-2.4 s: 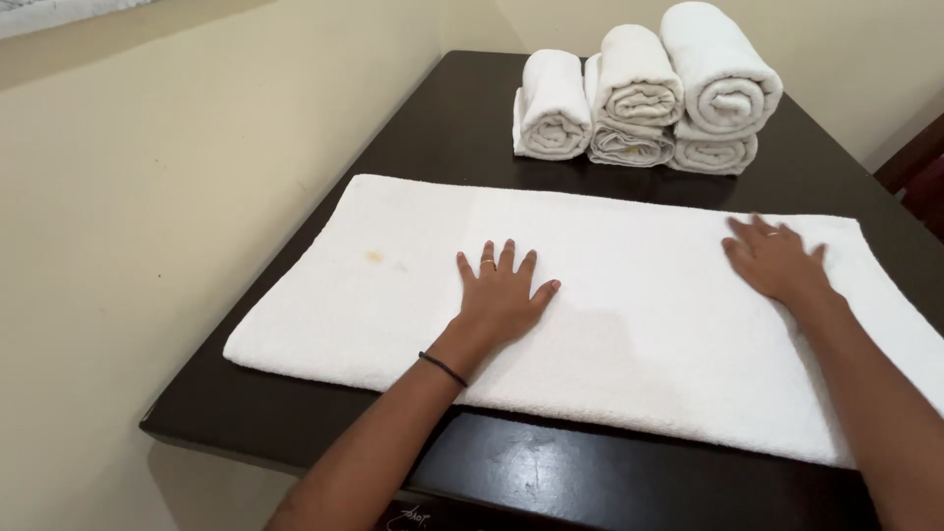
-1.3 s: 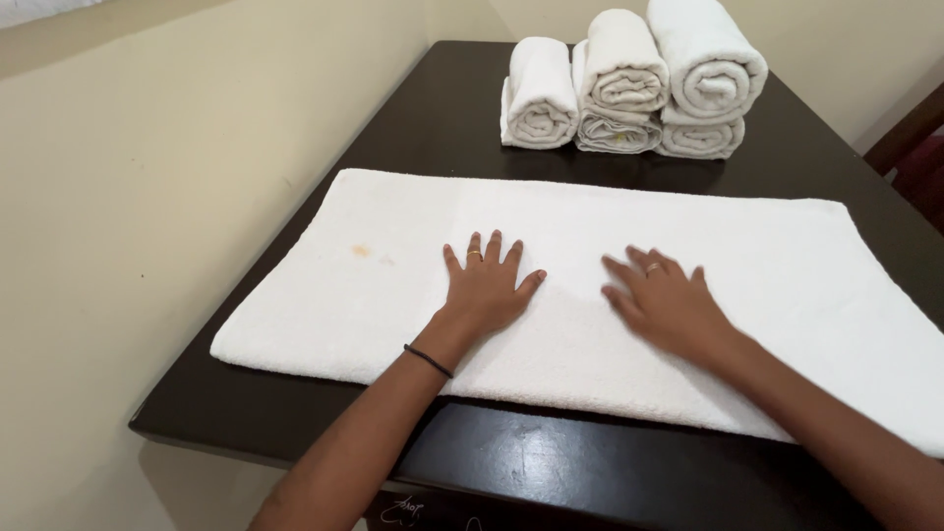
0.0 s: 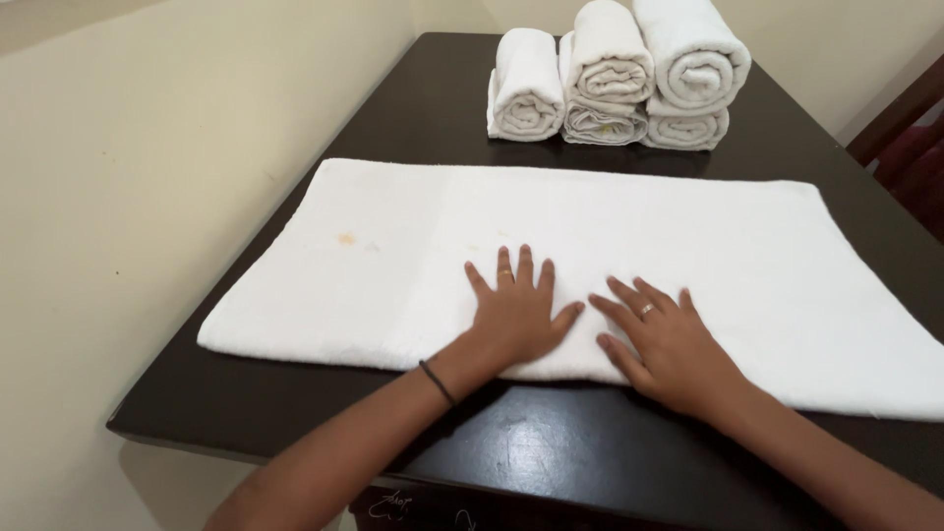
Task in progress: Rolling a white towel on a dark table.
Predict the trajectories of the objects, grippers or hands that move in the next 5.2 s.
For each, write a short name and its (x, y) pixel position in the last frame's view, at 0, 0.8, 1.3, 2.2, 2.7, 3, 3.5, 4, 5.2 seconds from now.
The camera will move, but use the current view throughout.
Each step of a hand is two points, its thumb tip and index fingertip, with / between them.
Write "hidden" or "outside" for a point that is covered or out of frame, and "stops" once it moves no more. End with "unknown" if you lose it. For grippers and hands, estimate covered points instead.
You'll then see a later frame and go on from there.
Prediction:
white folded towel: (568, 265) (565, 233) (568, 233) (568, 233) (568, 233) (568, 233) (606, 238) (694, 253) (690, 252)
left hand: (578, 307)/(545, 259) (562, 268)/(542, 235) (561, 269)/(542, 237) (559, 266)/(540, 236) (559, 266)/(540, 236) (558, 267)/(540, 237) (558, 266)/(547, 237) (552, 262)/(541, 232) (484, 237)/(466, 211)
right hand: (604, 344)/(595, 297) (752, 250)/(766, 231) (666, 275)/(677, 248) (799, 242)/(817, 245) (807, 261)/(830, 253) (807, 262)/(853, 248) (866, 253)/(890, 237) (868, 271)/(891, 256) (725, 265)/(728, 245)

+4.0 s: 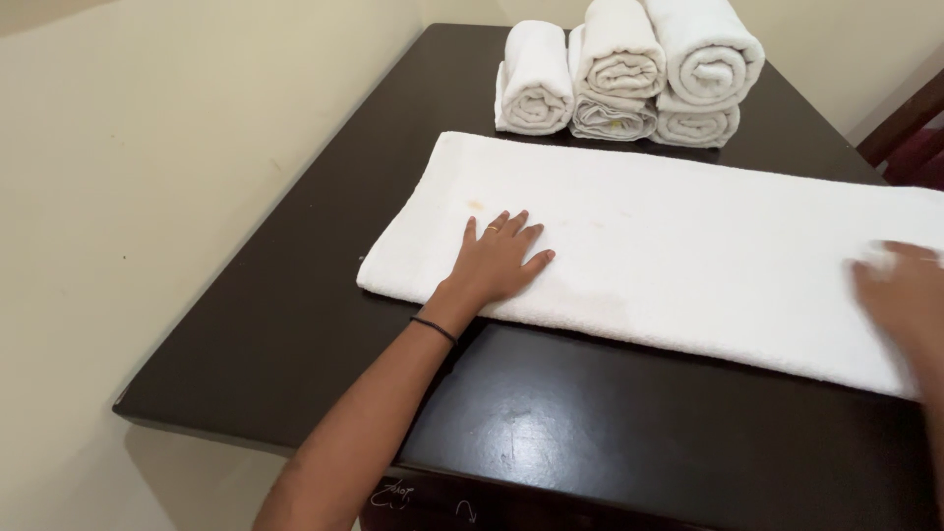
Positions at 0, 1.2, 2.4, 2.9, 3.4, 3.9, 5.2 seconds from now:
white folded towel: (690, 248) (686, 247) (684, 296) (671, 316) stops
left hand: (548, 256)/(537, 226) (479, 230)/(462, 203) (491, 224)/(462, 227) (538, 226)/(480, 228) (611, 264)/(601, 229) (467, 200)/(444, 186) (438, 299)/(421, 258)
right hand: (864, 267)/(887, 252) (721, 260)/(725, 239) (710, 266)/(733, 278) (695, 276)/(702, 267) (695, 283)/(694, 263) stops

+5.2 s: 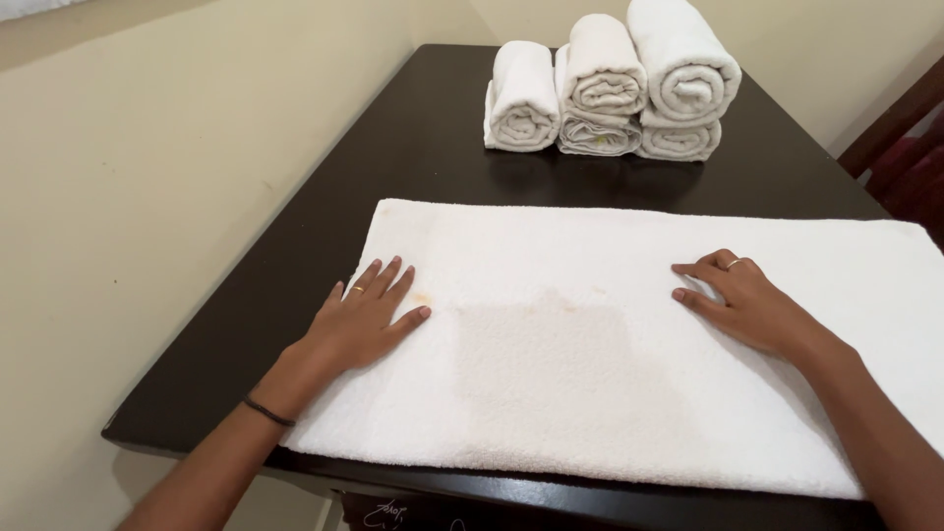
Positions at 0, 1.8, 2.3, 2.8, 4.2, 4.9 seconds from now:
white folded towel: (649, 327) (607, 264) (578, 446) (607, 295) (579, 245) (584, 252)
left hand: (424, 313)/(407, 272) (298, 339)/(338, 304) (139, 421)/(173, 398) (407, 221)/(385, 175) (514, 289)/(536, 259) (560, 337)/(574, 292)

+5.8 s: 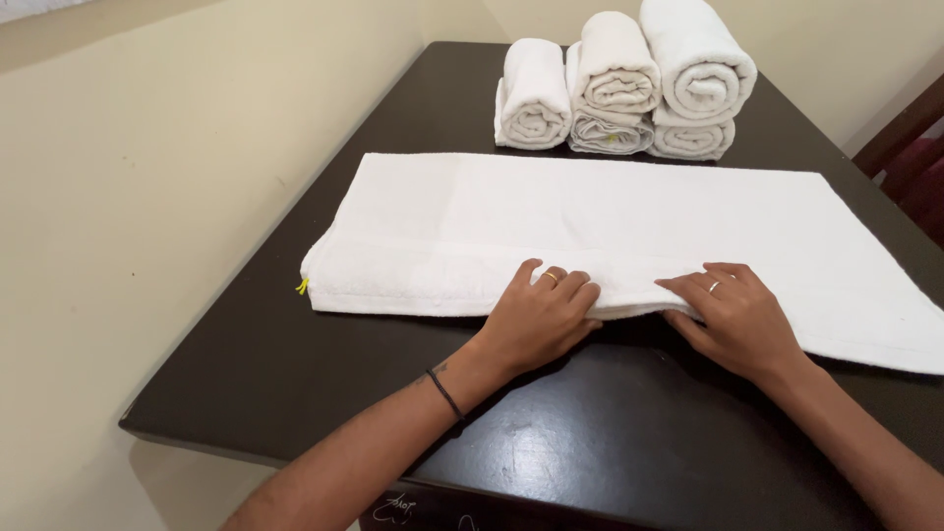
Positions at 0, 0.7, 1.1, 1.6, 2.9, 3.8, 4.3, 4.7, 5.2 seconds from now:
white folded towel: (599, 240) (601, 239) (602, 235) (598, 247) (590, 248) (592, 252) (595, 307) stops
left hand: (584, 318)/(588, 289) (444, 292)/(468, 271) (326, 251)/(358, 240) (429, 270)/(426, 250) (324, 295)/(363, 265) (396, 310)/(422, 293) (514, 350)/(501, 317) (575, 292)/(569, 266) (554, 286)/(552, 258)
right hand: (668, 313)/(662, 281) (669, 309)/(664, 280) (667, 310)/(661, 280) (648, 336)/(645, 310) (882, 374)/(877, 320) (892, 382)/(894, 352) unknown

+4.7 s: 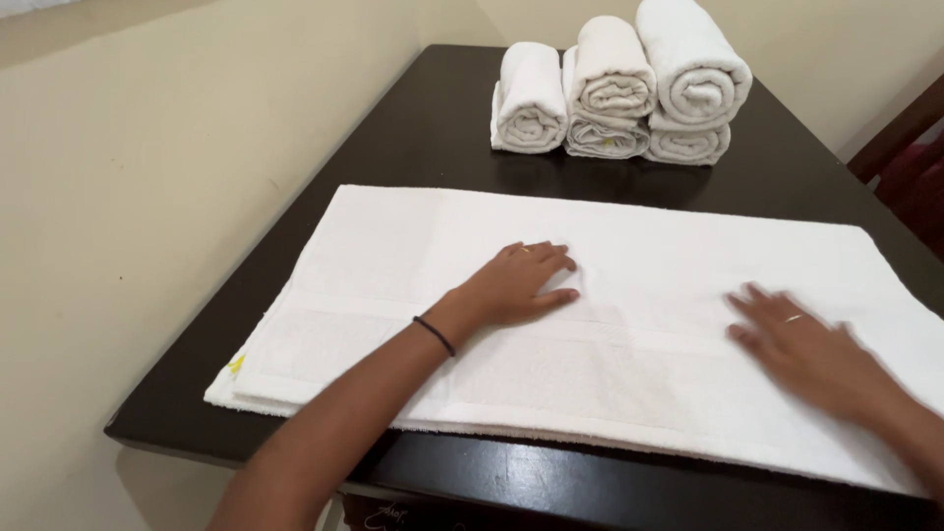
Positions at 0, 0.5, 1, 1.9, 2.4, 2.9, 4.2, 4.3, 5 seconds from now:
left hand: (576, 298)/(570, 273) (555, 293)/(553, 265) (553, 292)/(553, 267) (548, 292)/(550, 268) (547, 289)/(549, 263) (407, 233)/(368, 216) (424, 246)/(395, 228) (455, 252)/(431, 230) (617, 258)/(606, 230)
right hand: (734, 336)/(734, 300) (644, 323)/(662, 283) (701, 285)/(697, 258) (690, 255)/(685, 234) (793, 270)/(814, 252) (778, 277)/(797, 260) stops

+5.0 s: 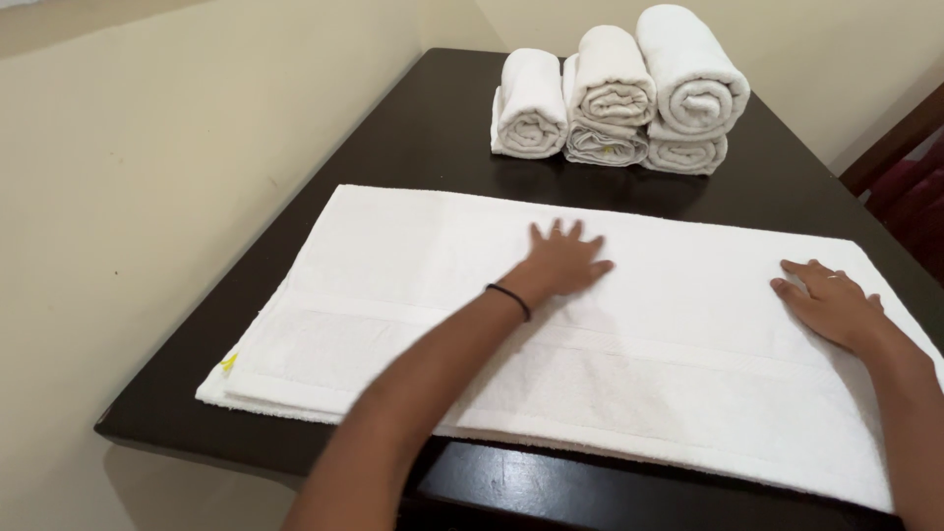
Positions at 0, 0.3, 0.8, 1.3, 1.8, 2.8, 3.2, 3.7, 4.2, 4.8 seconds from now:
white folded towel: (588, 319) (588, 319) (588, 319) (588, 319) (588, 319) (588, 319) (588, 319) (577, 352) (572, 378) (569, 375)
left hand: (611, 266)/(600, 238) (605, 251)/(598, 226) (455, 219)/(441, 196) (531, 227)/(506, 201) (550, 235)/(542, 212) (506, 272)/(485, 241) (497, 308)/(479, 269) (382, 306)/(343, 272) (353, 253)/(306, 230) (528, 321)/(497, 275)
right hand: (770, 285)/(787, 266) (770, 286)/(788, 267) (771, 288)/(788, 271) (768, 287)/(786, 270) (773, 289)/(791, 272) (768, 289)/(785, 273) (764, 291)/(780, 274) (767, 307)/(778, 282) (762, 323)/(775, 291) (759, 323)/(768, 292)

